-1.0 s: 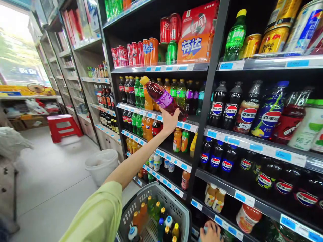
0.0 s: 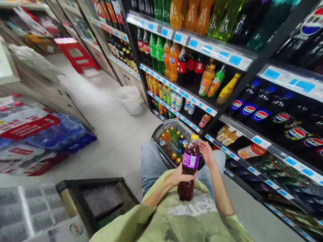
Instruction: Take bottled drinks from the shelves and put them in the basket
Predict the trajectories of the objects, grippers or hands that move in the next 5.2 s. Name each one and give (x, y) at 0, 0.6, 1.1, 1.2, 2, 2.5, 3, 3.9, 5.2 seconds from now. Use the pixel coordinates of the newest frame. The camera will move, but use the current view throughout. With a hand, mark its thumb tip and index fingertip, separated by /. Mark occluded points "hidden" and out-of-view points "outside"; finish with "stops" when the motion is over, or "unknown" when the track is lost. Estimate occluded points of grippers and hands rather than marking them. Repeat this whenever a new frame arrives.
purple-label grape soda bottle: (189, 167) (190, 167) (193, 167) (193, 167) (193, 166) (192, 166) (194, 168) (189, 161) (171, 145)
left hand: (194, 178)/(194, 173) (193, 176)/(194, 172) (197, 180)/(194, 175) (196, 181)/(195, 176) (199, 180)/(193, 175) (198, 179)/(192, 174) (194, 182)/(194, 176) (185, 163)/(185, 149) (174, 142)/(173, 141)
right hand: (207, 142)/(198, 143) (195, 143)/(189, 141) (201, 142)/(195, 144) (202, 143)/(195, 143) (198, 143)/(195, 143) (196, 142)/(194, 144) (204, 144)/(198, 148) (182, 155)/(189, 143) (214, 168)/(211, 168)

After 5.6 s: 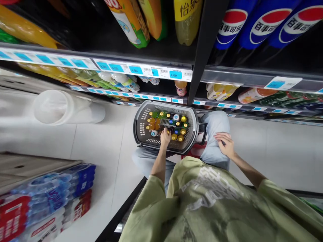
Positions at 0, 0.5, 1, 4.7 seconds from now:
left hand: (169, 132)/(168, 131) (171, 132)/(169, 130) (174, 137)/(175, 135) unknown

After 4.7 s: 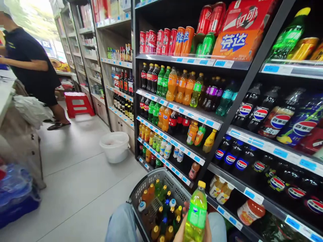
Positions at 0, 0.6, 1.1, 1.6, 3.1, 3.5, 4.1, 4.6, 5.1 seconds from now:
yellow-green soda bottle: hidden (197, 228) (195, 232) (192, 235) (193, 235) (192, 236) (188, 235) (189, 237) (166, 235)

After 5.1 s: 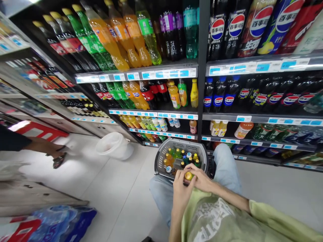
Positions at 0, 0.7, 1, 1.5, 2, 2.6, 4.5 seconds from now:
yellow-green soda bottle: (189, 178) (177, 174) (169, 170) (172, 164) (175, 155) (179, 156) hidden
left hand: (193, 177)/(191, 170) (177, 171)/(176, 170) (169, 167)/(168, 166) (171, 161)/(169, 161) (175, 156)/(173, 156) (181, 157)/(180, 156) (196, 169)/(199, 167)
right hand: (184, 182)/(183, 177) (209, 170)/(205, 164) (220, 166)/(217, 166) (224, 165)/(221, 166) stops

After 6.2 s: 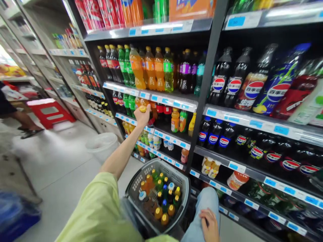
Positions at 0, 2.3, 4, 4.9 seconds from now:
red-label cola bottle with yellow cap: (146, 118) (157, 234) (145, 241) (153, 236)
left hand: (149, 104)/(149, 111) (147, 203)/(146, 218) (136, 208)/(134, 222) (136, 208)/(133, 220)
right hand: (201, 215)/(201, 217) (177, 223)/outside unknown

